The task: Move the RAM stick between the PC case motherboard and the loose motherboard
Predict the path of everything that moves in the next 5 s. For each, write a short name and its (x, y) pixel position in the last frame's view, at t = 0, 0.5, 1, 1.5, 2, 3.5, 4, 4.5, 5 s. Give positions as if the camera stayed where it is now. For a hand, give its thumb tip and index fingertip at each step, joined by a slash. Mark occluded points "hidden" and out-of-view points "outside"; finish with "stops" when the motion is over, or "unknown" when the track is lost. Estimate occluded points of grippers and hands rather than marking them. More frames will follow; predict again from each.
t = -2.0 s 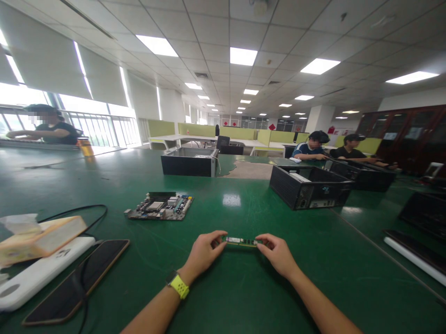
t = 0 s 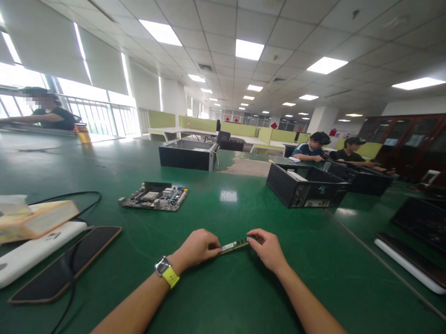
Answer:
green RAM stick: (234, 246) (233, 243) (232, 244) (231, 237) (231, 238) (228, 238) (229, 240) (239, 239) (257, 228)
left hand: (221, 251)/(220, 252) (219, 245)/(219, 245) (218, 243)/(218, 244) (217, 240)/(221, 234) (216, 240)/(220, 233) (225, 240)/(220, 229) (225, 242)/(216, 238) (212, 228)/(210, 224) (159, 204)/(152, 200)
right hand: (250, 239)/(248, 237) (249, 240)/(246, 239) (248, 241)/(244, 240) (247, 243)/(243, 238) (247, 243)/(242, 238) (239, 250)/(237, 244) (242, 245)/(240, 241) (243, 243)/(248, 253) (251, 235)/(259, 243)

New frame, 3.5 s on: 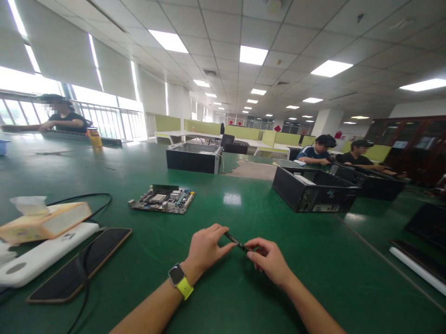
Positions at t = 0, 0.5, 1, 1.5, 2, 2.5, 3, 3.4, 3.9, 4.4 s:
green RAM stick: (237, 242) (238, 244) (248, 243) (265, 233) (274, 224) (293, 218) (279, 229) (275, 232) (277, 234) (275, 236)
bare motherboard: (163, 200) (163, 200) (163, 200) (166, 200) (166, 200) (223, 233) (259, 269) (255, 268) stops
left hand: (234, 244)/(229, 232) (234, 246)/(225, 242) (220, 231)/(219, 227) (167, 207)/(160, 202) (170, 206)/(166, 208) (230, 248)/(225, 253) (266, 271)/(256, 268) (231, 246)/(233, 237) (234, 247)/(236, 233) (235, 251)/(235, 233)
right hand: (249, 254)/(246, 248) (251, 249)/(249, 245) (251, 247)/(257, 257) (260, 240)/(268, 248) (263, 233)/(273, 240) (279, 222)/(287, 234) (273, 225)/(266, 225) (270, 234)/(262, 239) (272, 235)/(263, 237) (270, 237)/(263, 241)

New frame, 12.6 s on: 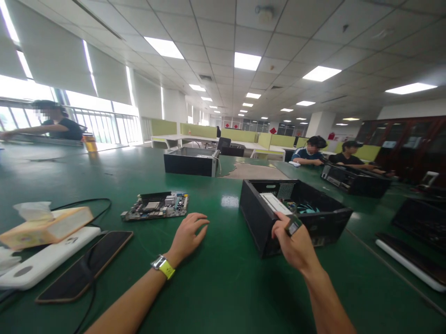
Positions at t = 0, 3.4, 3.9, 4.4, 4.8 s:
open black PC case with teal fan: (293, 215) (264, 278) stops
right hand: (279, 226)/(274, 238) (272, 239)/(270, 233) (268, 250)/(265, 241) (267, 240)/(265, 235) (274, 241)/(269, 234)

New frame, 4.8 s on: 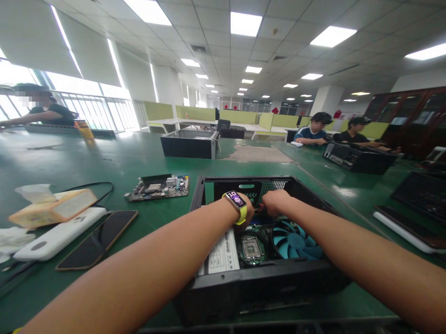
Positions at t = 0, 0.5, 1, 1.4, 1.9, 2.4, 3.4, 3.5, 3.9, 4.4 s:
bare motherboard: (160, 188) (160, 188) (160, 188) (160, 188) (160, 188) (160, 188) (159, 187) (159, 188) (165, 190) (222, 240)
open black PC case with teal fan: (263, 246) (263, 246) (263, 246) (263, 246) (263, 246) (263, 246) (269, 237) (270, 236) (292, 187) (308, 176)
left hand: (236, 233)/(238, 228) (239, 236)/(239, 229) (237, 236)/(239, 228) (237, 239)/(238, 230) (240, 241)/(240, 232) (253, 219)/(252, 211) (174, 190)/(171, 188) (173, 190)/(171, 186) (176, 196)/(176, 190) (229, 267)/(234, 261)
right hand: (273, 215)/(268, 209) (274, 215)/(269, 208) (274, 216)/(269, 208) (273, 214)/(267, 208) (272, 216)/(267, 208) (262, 210)/(264, 203) unknown

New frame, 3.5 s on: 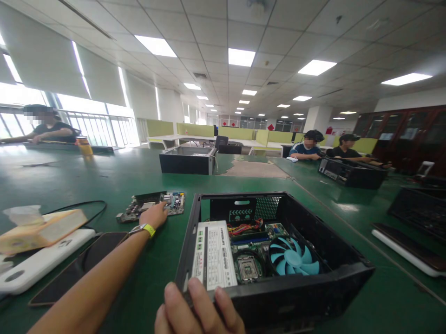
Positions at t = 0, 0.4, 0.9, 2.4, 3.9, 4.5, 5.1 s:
bare motherboard: (154, 207) (160, 209) (217, 265) (227, 269) stops
open black PC case with teal fan: (262, 261) (285, 207) (302, 193) stops
left hand: (168, 209)/(167, 205) (171, 215)/(171, 209) (222, 297)/(228, 290) (197, 241)/(204, 230) stops
right hand: (165, 313)/(161, 311) (238, 227)/(237, 210) (293, 204)/(291, 190) (237, 244)/(232, 233) stops

